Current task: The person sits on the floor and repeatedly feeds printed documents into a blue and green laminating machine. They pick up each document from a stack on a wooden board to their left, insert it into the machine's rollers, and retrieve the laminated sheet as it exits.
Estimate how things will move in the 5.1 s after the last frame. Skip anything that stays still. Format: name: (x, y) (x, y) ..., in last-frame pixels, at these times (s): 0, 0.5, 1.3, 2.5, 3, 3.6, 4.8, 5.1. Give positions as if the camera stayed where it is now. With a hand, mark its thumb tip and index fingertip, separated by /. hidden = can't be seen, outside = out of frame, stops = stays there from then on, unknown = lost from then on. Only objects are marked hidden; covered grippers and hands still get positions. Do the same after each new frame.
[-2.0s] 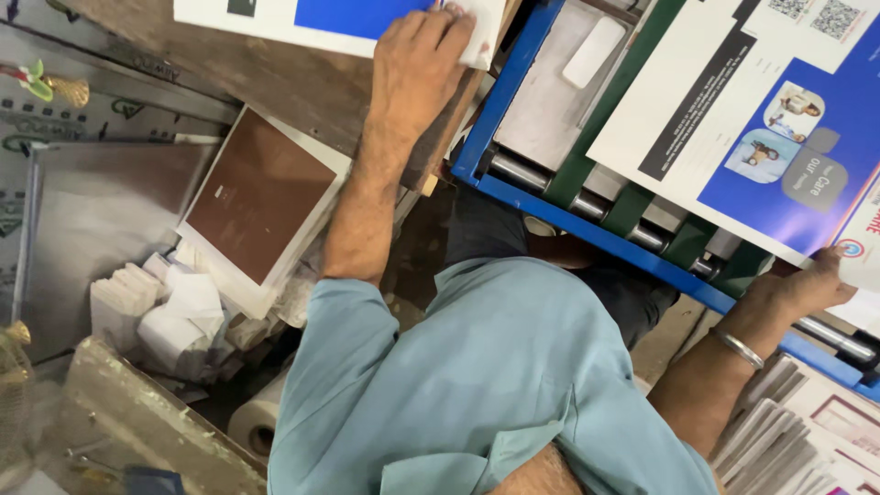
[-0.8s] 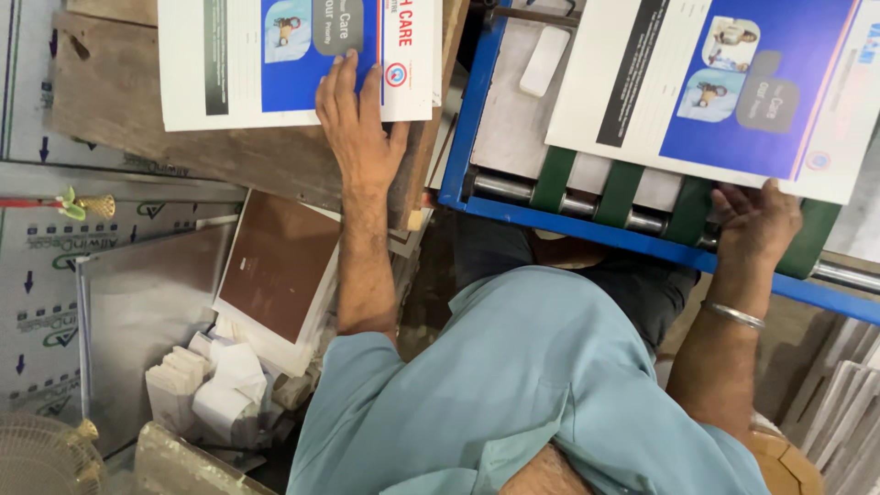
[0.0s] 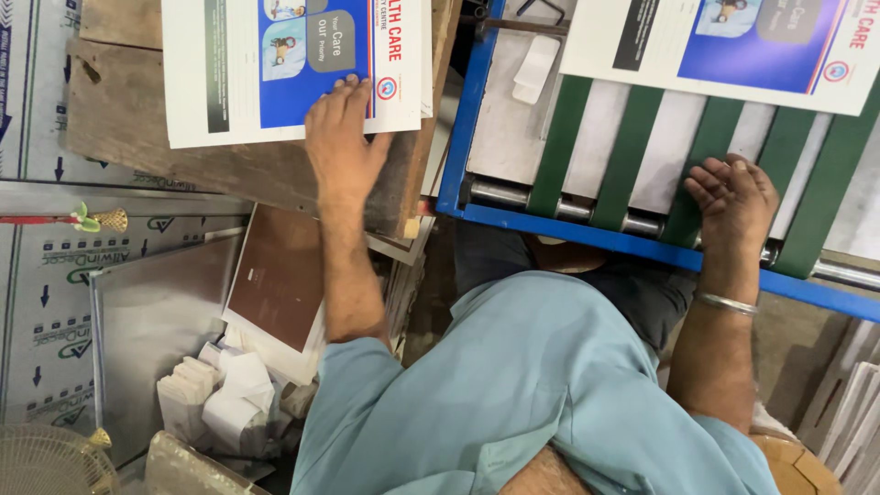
blue and white printed health care sheet: (291, 69) (369, 78) (709, 85) (697, 90) (696, 65) (696, 65) hidden hidden
blue and white printed health care sheet: hidden (290, 85) (290, 85) (290, 85) (290, 85) (443, 102) (688, 120) (683, 129)
left hand: (391, 119)/(365, 80) (455, 128)/(453, 86) (395, 117)/(378, 83) (403, 112)/(375, 81) (401, 118)/(374, 78) (545, 176)/(549, 122) (399, 105)/(385, 72) (400, 105)/(380, 75)
right hand: (744, 161)/(732, 156) (598, 157)/(583, 141) (836, 167)/(848, 143) (782, 172)/(785, 156) (747, 192)/(739, 184) (581, 159)/(566, 136) (776, 234)/(791, 216) (761, 251)/(777, 236)

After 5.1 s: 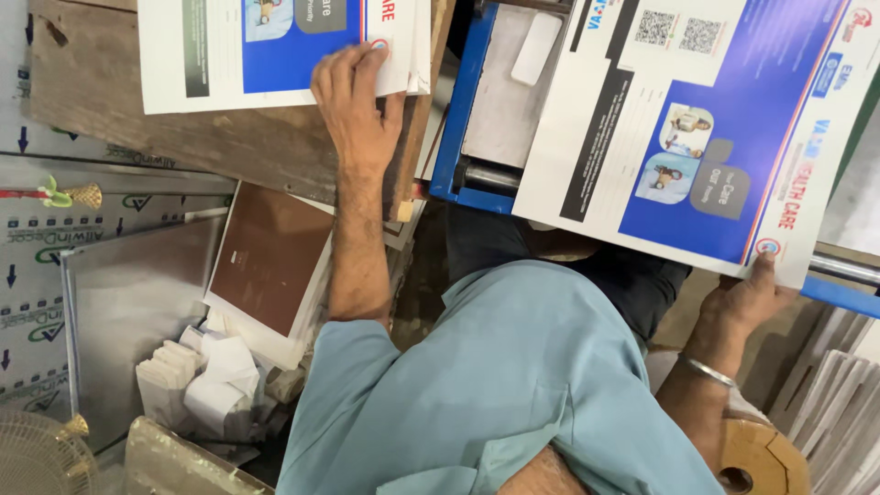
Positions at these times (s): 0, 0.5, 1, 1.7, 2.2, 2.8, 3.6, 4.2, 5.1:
blue and white printed health care sheet: (701, 117) (718, 92) (711, 64) (736, 29) (736, 29) hidden hidden hidden hidden
blue and white printed health care sheet: (275, 52) (275, 52) (275, 52) (252, 57) (449, 96) (720, 72) (700, 106) (711, 72) (741, 34)
blue and white printed health care sheet: hidden hidden hidden hidden (282, 58) (282, 58) (282, 58) (282, 58) (244, 58)
left hand: (401, 83)/(380, 49) (406, 85)/(371, 47) (408, 88)/(366, 48) (351, 58)/(342, 27) (564, 203)/(568, 142) (405, 96)/(383, 46) (408, 89)/(388, 58) (404, 96)/(387, 65) (325, 52)/(320, 27)
right hand: (767, 245)/(784, 230) (814, 187)/(833, 167) (806, 144)/(813, 125) (727, 167)/(717, 154) (595, 146)/(585, 116) (865, 145)/(871, 122) (783, 235)/(795, 220) (811, 159)/(827, 140) (725, 169)/(712, 161)

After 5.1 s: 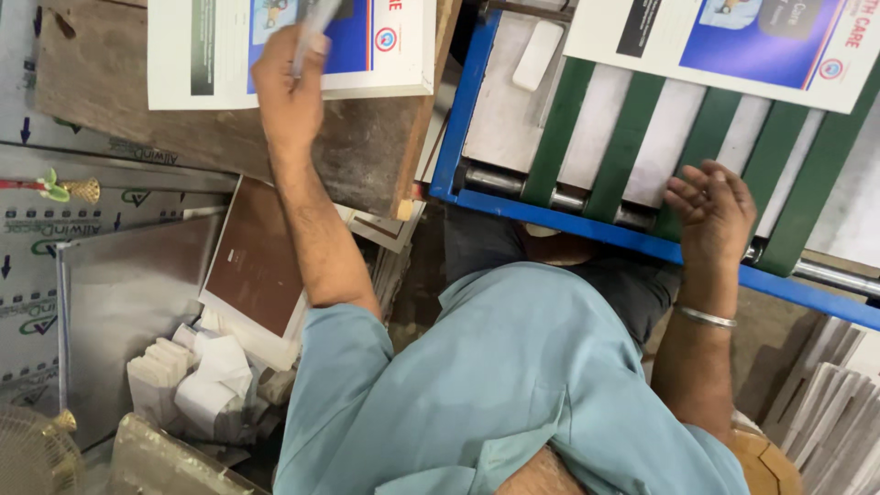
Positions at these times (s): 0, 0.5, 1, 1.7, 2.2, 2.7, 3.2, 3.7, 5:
blue and white printed health care sheet: (247, 49) (485, 78) (716, 80) (707, 100) (709, 96) (710, 70) (717, 35) (717, 35) hidden
blue and white printed health care sheet: hidden (283, 52) (283, 52) (283, 52) (283, 52) (283, 52) (285, 59) (450, 88) (693, 107)
left hand: (329, 45)/(325, 20) (576, 198)/(582, 130) (410, 90)/(383, 43) (397, 74)/(384, 40) (404, 74)/(374, 36) (404, 75)/(375, 39) (384, 92)/(374, 42) (568, 170)/(559, 116) (413, 89)/(380, 50)
right hand: (721, 171)/(708, 162) (607, 136)/(613, 104) (828, 160)/(843, 143) (777, 217)/(799, 206) (786, 198)/(809, 187) (808, 138)/(816, 120) (753, 162)/(745, 156) (579, 150)/(570, 110) (766, 226)/(790, 210)

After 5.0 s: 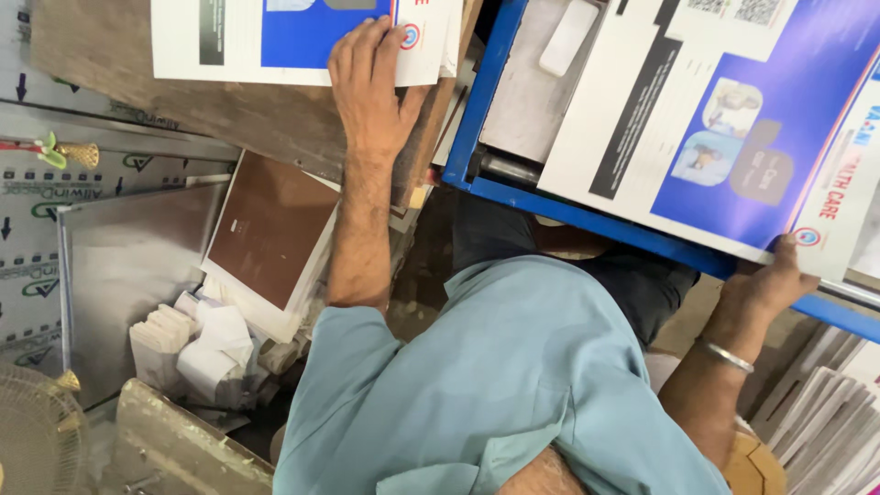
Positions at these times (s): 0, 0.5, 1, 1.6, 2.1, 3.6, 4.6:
blue and white printed health care sheet: (729, 110) (743, 107) (750, 84) (766, 44) (766, 44) hidden hidden
blue and white printed health care sheet: (296, 41) (296, 41) (296, 41) (271, 38) (473, 80) (728, 134) (813, 99)
left hand: (430, 73)/(398, 30) (431, 70)/(401, 31) (433, 71)/(399, 31) (389, 65)/(380, 19) (581, 163)/(590, 101) (424, 53)/(390, 5) (421, 45)/outside
right hand: (788, 236)/(815, 221) (803, 217)/(826, 200) (824, 161)/(822, 148) (758, 169)/(748, 160) (605, 127)/(610, 82) (776, 262)/(797, 247) (744, 233)/(738, 221)

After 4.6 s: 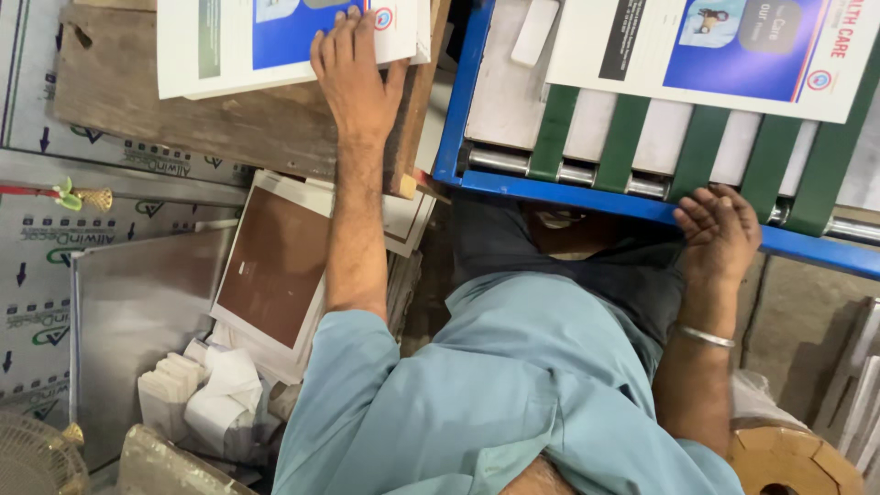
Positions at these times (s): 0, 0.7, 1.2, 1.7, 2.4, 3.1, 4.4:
blue and white printed health care sheet: (286, 40) (286, 40) (286, 40) (358, 44) (726, 62) (717, 42) outside
blue and white printed health care sheet: hidden hidden hidden (295, 14) (295, 14) (295, 14) (336, 50)
left hand: (403, 54)/(369, 13) (398, 53)/(371, 24) (396, 57)/(370, 30) (433, 87)/(440, 41) (407, 68)/(381, 27) (397, 62)/(382, 34) (437, 68)/(425, 29)
right hand: (725, 199)/(718, 189) (711, 200)/(709, 191) (704, 199)/(700, 191) (604, 156)/(590, 132) (844, 130)/(858, 107) (830, 89)/(846, 57) (640, 117)/(626, 100)

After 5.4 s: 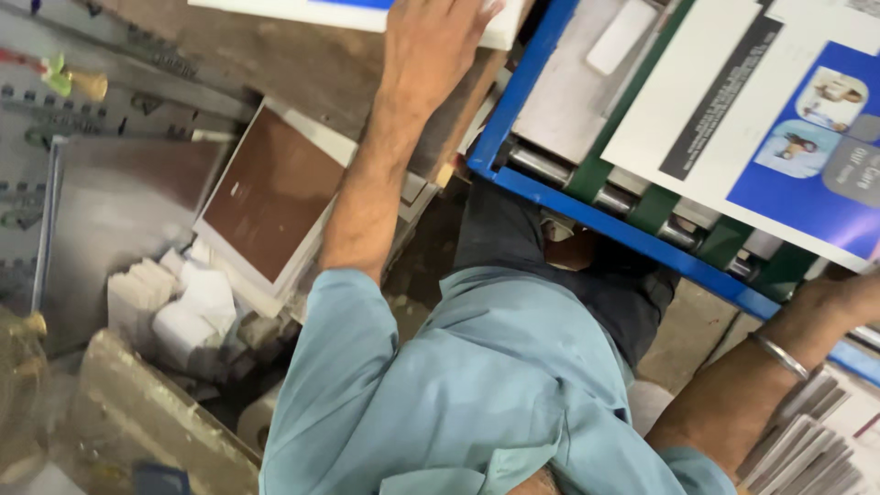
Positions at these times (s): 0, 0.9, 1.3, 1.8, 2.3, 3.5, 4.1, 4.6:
blue and white printed health care sheet: (777, 110) (850, 107) outside outside outside hidden hidden hidden
blue and white printed health care sheet: (337, 11) (337, 11) (337, 11) outside outside (778, 126) (779, 121) (787, 102)
right hand: outside (860, 206)/(877, 189) (813, 221)/(803, 212) (777, 221)/(768, 210) (727, 191)/(717, 176) (848, 248)/(869, 248) (850, 229)/(870, 217) (826, 223)/(817, 212)

